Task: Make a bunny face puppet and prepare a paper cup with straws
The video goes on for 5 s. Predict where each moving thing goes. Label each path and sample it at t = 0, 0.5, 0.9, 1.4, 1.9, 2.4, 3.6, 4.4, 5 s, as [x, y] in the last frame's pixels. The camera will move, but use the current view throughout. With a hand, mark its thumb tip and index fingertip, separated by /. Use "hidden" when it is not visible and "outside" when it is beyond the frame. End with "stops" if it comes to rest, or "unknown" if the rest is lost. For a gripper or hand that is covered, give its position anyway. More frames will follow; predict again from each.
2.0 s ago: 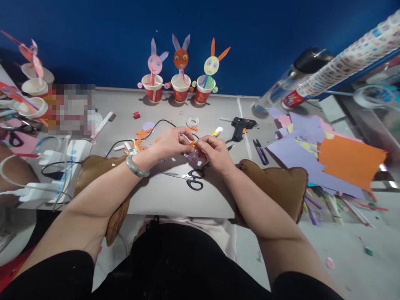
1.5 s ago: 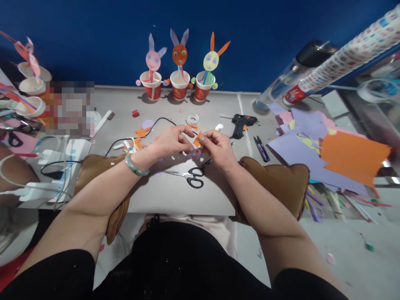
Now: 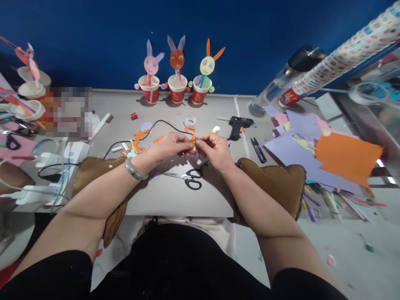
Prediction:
orange paper bunny ear: [194, 140] [194, 141] [191, 147] [177, 159] [176, 148] [176, 148] [179, 153] [181, 151] [191, 143]
orange paper bunny ear: [158, 139] [158, 139] [158, 139] [158, 139] [158, 139] [158, 136] [181, 144] [179, 149] [180, 136]
left hand: [195, 146]/[193, 151] [194, 144]/[193, 150] [154, 117]/[152, 122] [148, 139]/[148, 137] [157, 138]/[158, 139] [155, 135]/[159, 133] [185, 149]/[183, 144] [175, 145]/[174, 142] [183, 140]/[184, 142]
right hand: [194, 138]/[196, 143] [196, 136]/[199, 144] [190, 143]/[194, 146] [179, 155]/[181, 159] [177, 161]/[175, 159] [182, 156]/[180, 150] [183, 145]/[187, 150] [184, 145]/[189, 149] [192, 137]/[194, 143]

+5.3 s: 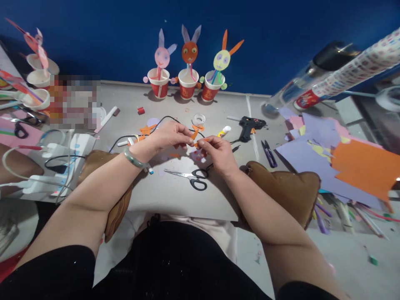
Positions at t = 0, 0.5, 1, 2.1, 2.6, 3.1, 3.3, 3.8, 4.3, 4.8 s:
orange paper bunny ear: [198, 145] [198, 142] [198, 140] [203, 140] [193, 152] [197, 145] [196, 145] [194, 147] [194, 148] [190, 147]
orange paper bunny ear: [195, 135] [199, 137] [198, 137] [205, 136] [194, 149] [198, 142] [198, 142] [195, 145] [195, 145] [189, 146]
left hand: [193, 142]/[194, 141] [197, 143]/[195, 145] [197, 144]/[194, 146] [177, 160]/[172, 155] [167, 152]/[162, 154] unknown
right hand: [197, 140]/[199, 144] [197, 139]/[199, 144] [197, 141]/[199, 143] [202, 135]/[206, 139] [194, 151]/[196, 153] [195, 142]/[200, 145] [195, 142]/[200, 145] [195, 144]/[198, 146] [193, 145]/[197, 146] [191, 147]/[191, 149]

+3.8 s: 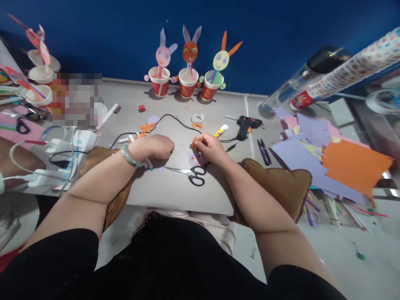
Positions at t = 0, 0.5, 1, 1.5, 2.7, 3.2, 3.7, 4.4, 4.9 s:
yellow glue stick: [221, 131] [221, 131] [221, 131] [221, 131] [221, 131] [221, 134] [203, 136] [204, 137] [198, 139]
left hand: [168, 155]/[165, 159] [167, 152]/[168, 156] [172, 143]/[173, 146] [177, 148]/[184, 148] [175, 137]/[192, 137] [178, 138]/[195, 139] stops
right hand: [194, 142]/[197, 144] [192, 143]/[196, 144] [190, 145]/[190, 147] [196, 144]/[194, 137] [224, 137]/[232, 130] [217, 135]/[221, 135] [202, 137]/[201, 135] [199, 138]/[200, 137] [193, 141]/[195, 142]

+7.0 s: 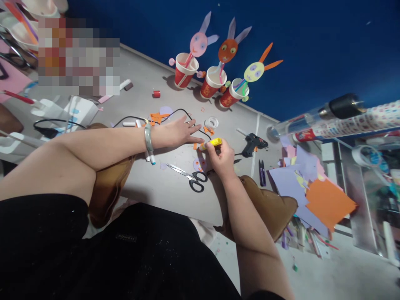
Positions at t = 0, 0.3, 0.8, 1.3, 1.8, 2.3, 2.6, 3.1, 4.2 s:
yellow glue stick: [212, 144] [210, 146] [209, 145] [209, 143] [205, 145] [204, 143] [213, 142] [206, 144] hidden

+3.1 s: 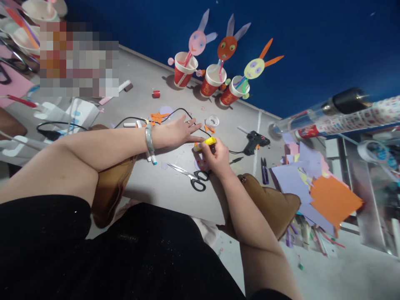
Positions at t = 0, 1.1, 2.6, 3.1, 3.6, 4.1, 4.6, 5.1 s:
left hand: [182, 141]/[203, 139] [184, 141]/[203, 139] [184, 138]/[202, 138] [185, 138]/[202, 139] [185, 138]/[203, 138] [184, 139]/[203, 139] [186, 150]/[203, 138] [187, 145]/[202, 138]

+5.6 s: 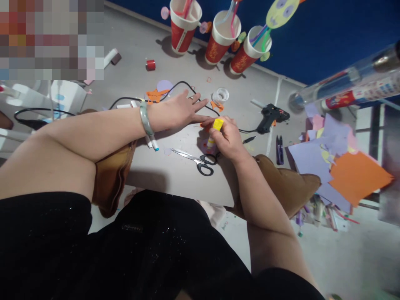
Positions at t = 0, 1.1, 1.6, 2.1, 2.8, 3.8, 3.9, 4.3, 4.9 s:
yellow glue stick: [216, 130] [217, 128] [220, 126] [216, 130] [222, 126] [215, 127] [217, 125] [235, 118] [220, 123]
left hand: [192, 127]/[207, 116] [192, 136]/[209, 115] [197, 109]/[204, 113] [187, 123]/[189, 125] unknown
right hand: [207, 126]/[203, 128] [211, 122]/[204, 132] [215, 121]/[207, 128] [209, 125]/[206, 131] [215, 125]/[214, 127] [206, 128]/[210, 132] [208, 126]/[213, 131] [230, 115]/[231, 122] [211, 124]/[218, 131]

